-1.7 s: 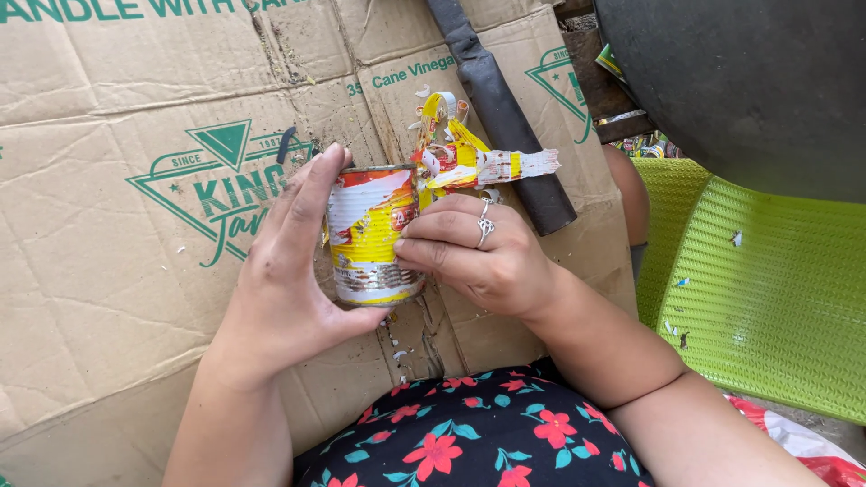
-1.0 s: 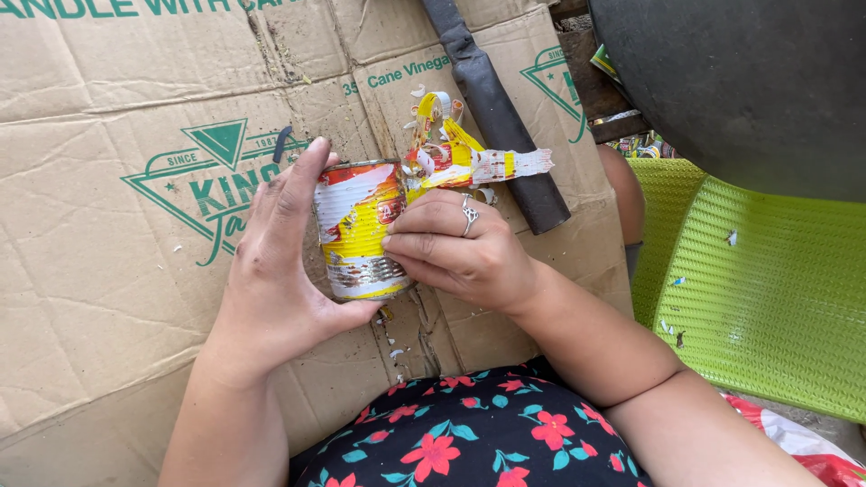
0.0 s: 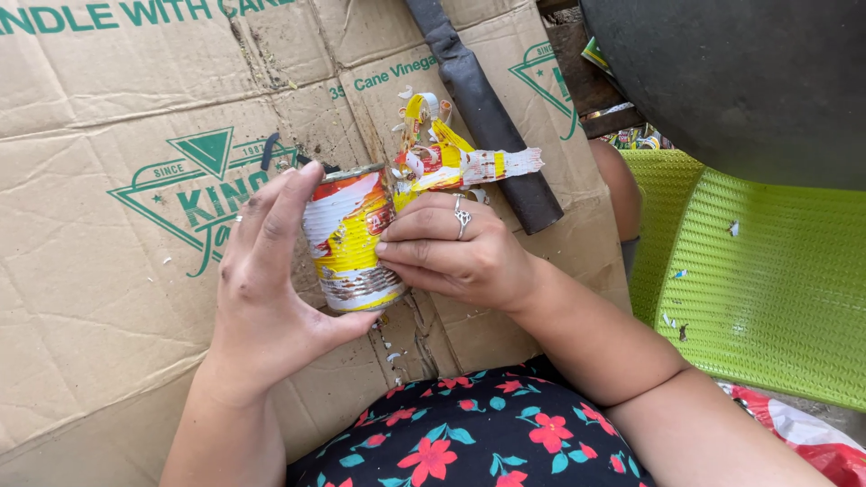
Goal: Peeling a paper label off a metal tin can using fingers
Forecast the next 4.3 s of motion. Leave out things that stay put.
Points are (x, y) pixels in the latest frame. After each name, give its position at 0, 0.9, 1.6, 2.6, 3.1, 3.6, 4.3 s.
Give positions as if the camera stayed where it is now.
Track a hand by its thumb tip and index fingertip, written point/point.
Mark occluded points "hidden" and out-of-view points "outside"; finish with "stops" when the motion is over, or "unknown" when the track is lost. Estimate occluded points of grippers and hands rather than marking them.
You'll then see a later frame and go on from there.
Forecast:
tin can with torn label: (353, 238) (348, 234) (343, 230) (349, 223) (350, 244) (341, 265) (346, 268)
left hand: (372, 309)/(314, 171) (381, 302)/(290, 175) (377, 299)/(277, 179) (376, 295)/(283, 175) (365, 304)/(288, 179) (356, 329)/(287, 159) (359, 337)/(297, 178)
right hand: (391, 264)/(382, 252) (389, 257)/(383, 246) (390, 252)/(387, 241) (424, 222)/(416, 212) (398, 268)/(381, 254) (385, 287)/(379, 277) (392, 272)/(378, 272)

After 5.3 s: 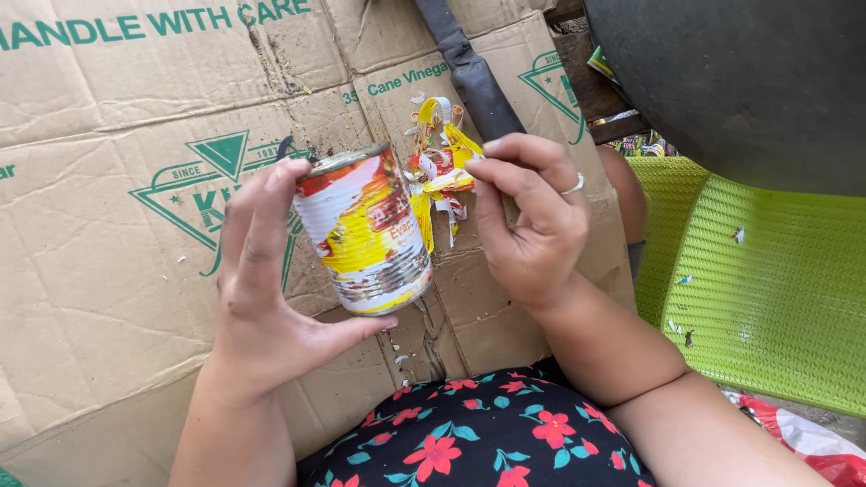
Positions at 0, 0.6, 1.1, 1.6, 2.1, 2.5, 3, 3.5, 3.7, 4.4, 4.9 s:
tin can with torn label: (361, 231) (382, 216) (359, 210) (330, 203) (355, 196) (354, 196) (373, 194) (369, 200) (403, 212) stops
left hand: (397, 308)/(292, 170) (404, 293)/(324, 170) (384, 274)/(262, 169) (359, 298)/(225, 166) (397, 311)/(276, 149) (379, 282)/(271, 163) (394, 263)/(281, 152) (380, 280)/(280, 158) (397, 279)/(346, 190) (416, 281)/(379, 206) (412, 279)/(375, 203)
right hand: (473, 181)/(469, 166) (420, 245)/(423, 232) (493, 171)/(500, 164) (439, 273)/(445, 222) (431, 245)/(428, 226) (424, 254)/(448, 211) (418, 278)/(468, 240) (408, 315)/(440, 195) (462, 227)/(474, 126) (442, 227)/(449, 168) (444, 220)/(448, 168)

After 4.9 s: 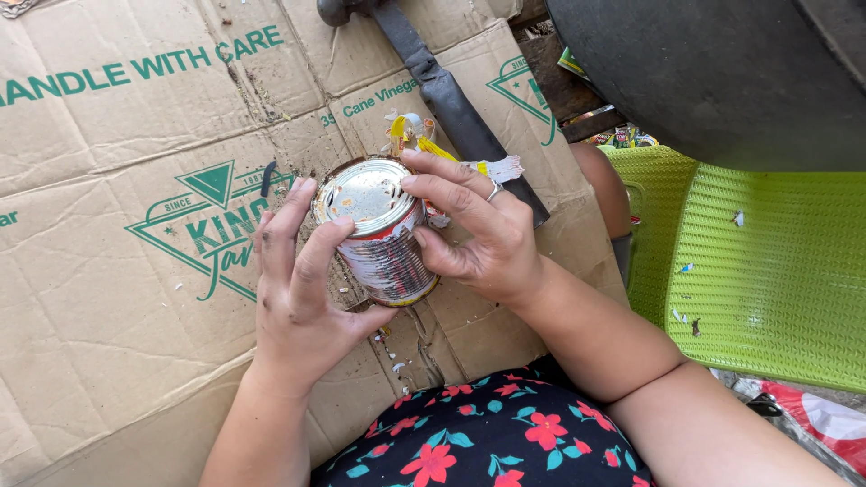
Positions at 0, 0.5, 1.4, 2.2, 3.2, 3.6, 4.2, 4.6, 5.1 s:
left hand: (395, 289)/(345, 221) (397, 289)/(353, 228) (393, 295)/(359, 231) (393, 296)/(357, 231) (394, 295)/(363, 230) (391, 298)/(360, 233) (400, 288)/(343, 224) (406, 288)/(360, 236) (403, 296)/(359, 235)
right hand: (413, 231)/(410, 182) (418, 236)/(417, 183) (421, 229)/(419, 188) (425, 237)/(420, 184) (422, 233)/(423, 194) (421, 235)/(422, 193) (409, 244)/(417, 211) (427, 234)/(431, 220) (435, 219)/(441, 216)

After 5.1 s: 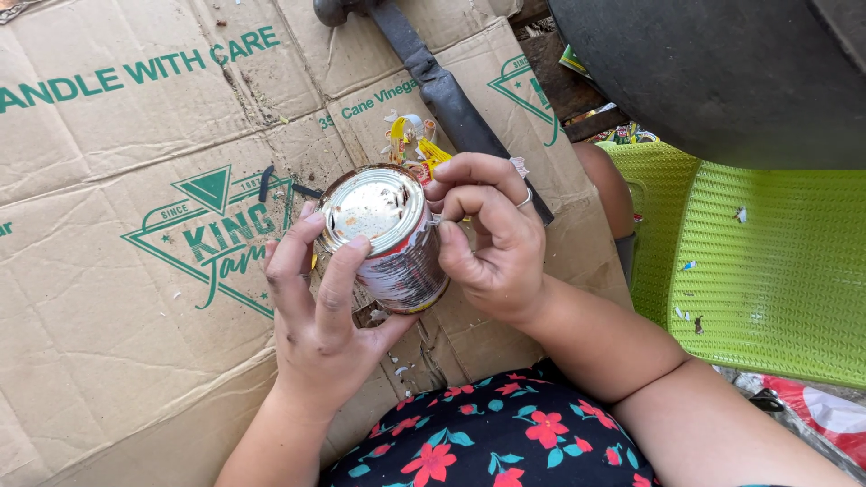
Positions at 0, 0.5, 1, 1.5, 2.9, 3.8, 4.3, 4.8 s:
left hand: (405, 301)/(360, 242) (405, 295)/(372, 246) (406, 296)/(381, 251) (404, 296)/(367, 244) (407, 295)/(354, 233) stops
right hand: (437, 225)/(443, 221) (427, 241)/(430, 222) (436, 231)/(439, 219) (438, 233)/(437, 205) (447, 215)/(453, 209) (419, 233)/(413, 226) (419, 231)/(422, 226) (413, 232)/(413, 224)

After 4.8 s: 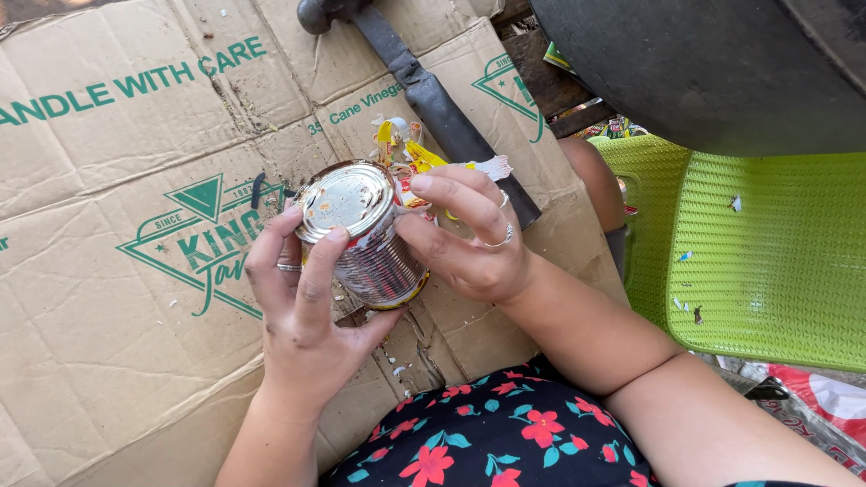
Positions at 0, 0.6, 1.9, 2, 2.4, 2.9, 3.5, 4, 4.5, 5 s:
tin can with torn label: (363, 234) (359, 231) (370, 227) (369, 227) (368, 227) (376, 228) (369, 222) (367, 209) (359, 208) (336, 209)
white and red paper label strip: (405, 211) (407, 206) (420, 215) (420, 217) (418, 220) (442, 203) (428, 226) (436, 200) (442, 193) (509, 130)
left hand: (397, 295)/(340, 234) (401, 290)/(340, 238) (412, 283)/(333, 243) (411, 283)/(336, 243) (405, 276)/(355, 251) (405, 281)/(367, 256) (408, 275)/(369, 248) (392, 273)/(326, 226) (366, 275)/(301, 212) (339, 281)/(260, 198)
right hand: (399, 231)/(398, 224) (404, 242)/(402, 218) (452, 211)/(440, 197) (475, 219)/(450, 208) (417, 236)/(424, 195) (440, 214)/(440, 204) (427, 234)/(436, 221) (457, 210)/(461, 201) (466, 197)/(477, 189) (531, 145)/(553, 128)

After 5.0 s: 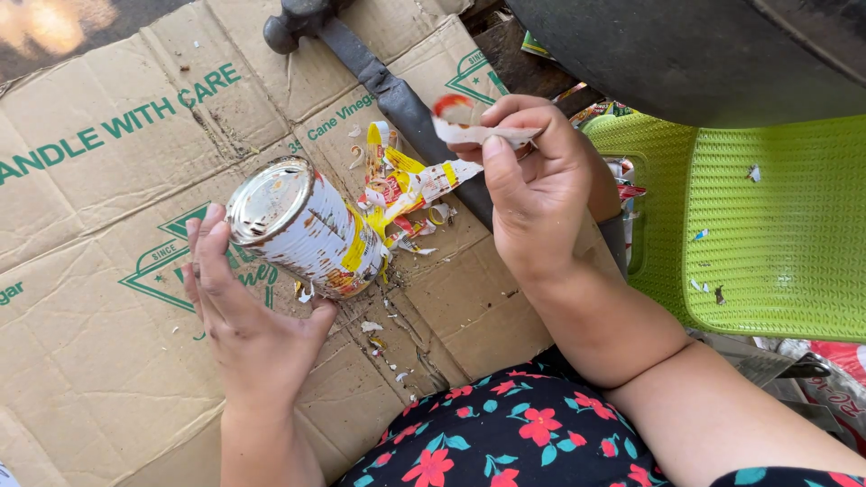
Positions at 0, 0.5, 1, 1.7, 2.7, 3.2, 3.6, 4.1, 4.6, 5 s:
tin can with torn label: (307, 229) (302, 233) (296, 242) (293, 238) (206, 274) (236, 301) (306, 316) (300, 268) (304, 259) (318, 247)
white and red paper label strip: (474, 131) (464, 141) (435, 119) (356, 13) stops
left hand: (321, 297)/(224, 229) (332, 302)/(210, 227) (341, 308)/(197, 234) (349, 290)/(194, 268) (128, 335)/(199, 220) (144, 358)/(191, 260) (265, 437)/(222, 251) (323, 358)/(189, 249) (332, 337)/(201, 241) (344, 315)/(233, 238)
right hand: (486, 149)/(503, 132) (446, 171)/(464, 136) (418, 196)/(417, 180) (392, 224)/(394, 212) (394, 227)/(390, 200) (449, 263)/(432, 272) (419, 220)/(418, 182) (395, 244)/(383, 218) (377, 288)/(369, 269) (373, 263)/(370, 259)

